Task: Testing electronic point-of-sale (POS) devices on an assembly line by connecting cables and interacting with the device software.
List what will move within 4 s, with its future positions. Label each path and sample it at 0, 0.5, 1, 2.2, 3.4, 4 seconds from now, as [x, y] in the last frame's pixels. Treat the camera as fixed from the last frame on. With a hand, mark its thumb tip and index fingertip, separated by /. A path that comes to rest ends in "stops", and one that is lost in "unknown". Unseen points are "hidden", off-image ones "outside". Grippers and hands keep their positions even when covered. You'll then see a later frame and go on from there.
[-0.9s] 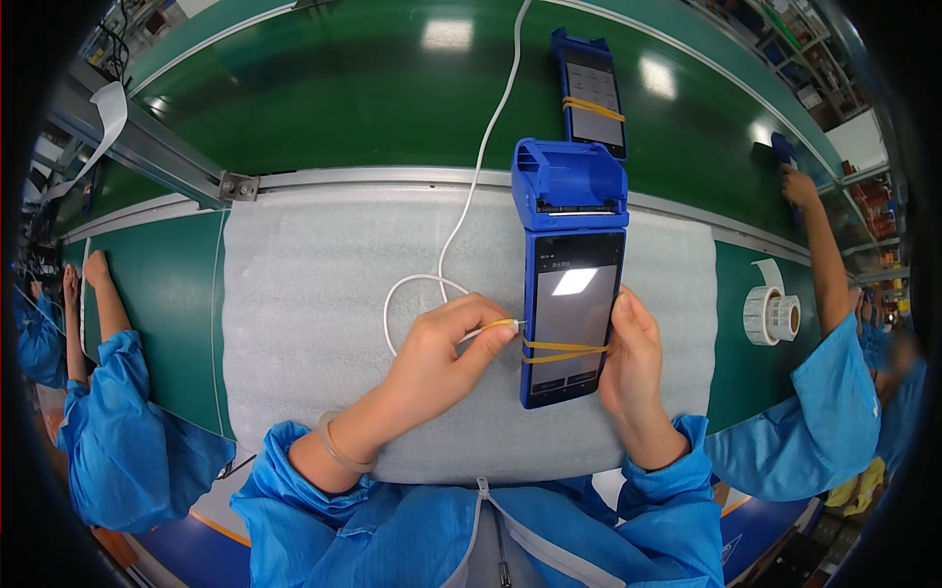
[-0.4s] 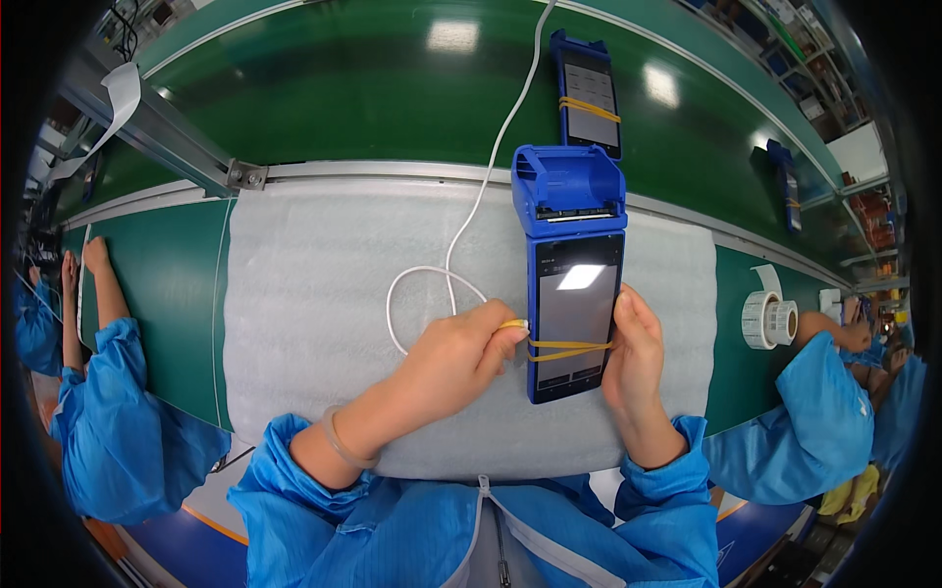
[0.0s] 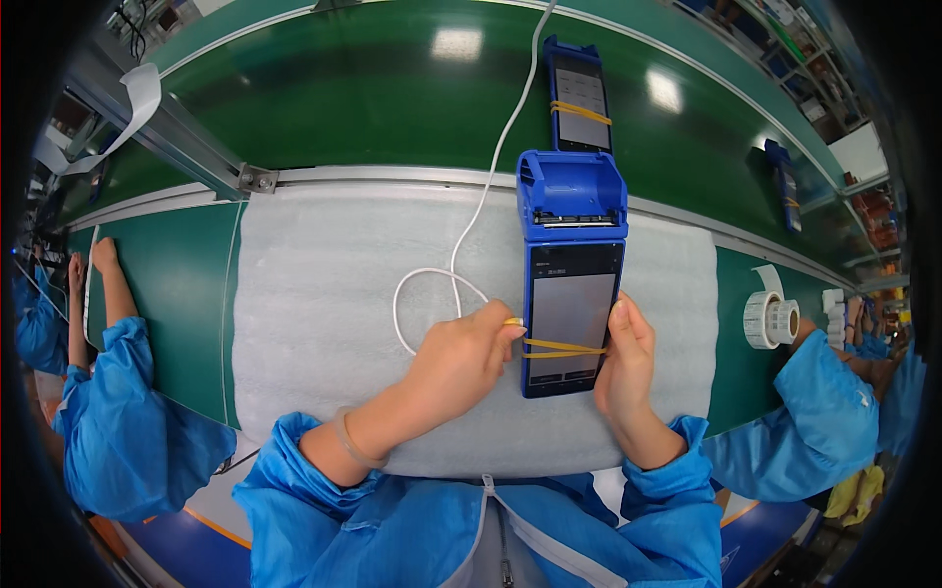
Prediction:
blue POS terminal with yellow rubber bands: [571, 273] [591, 269] [574, 267] [562, 290] stops
left hand: [517, 328]/[508, 332] [548, 317]/[532, 317] [522, 308]/[533, 309] [515, 312]/[512, 325] stops
right hand: [624, 301]/[592, 281] [634, 295]/[608, 280] [631, 274]/[610, 253] [592, 368]/[607, 285] [582, 374]/[618, 291] [561, 375]/[607, 297]

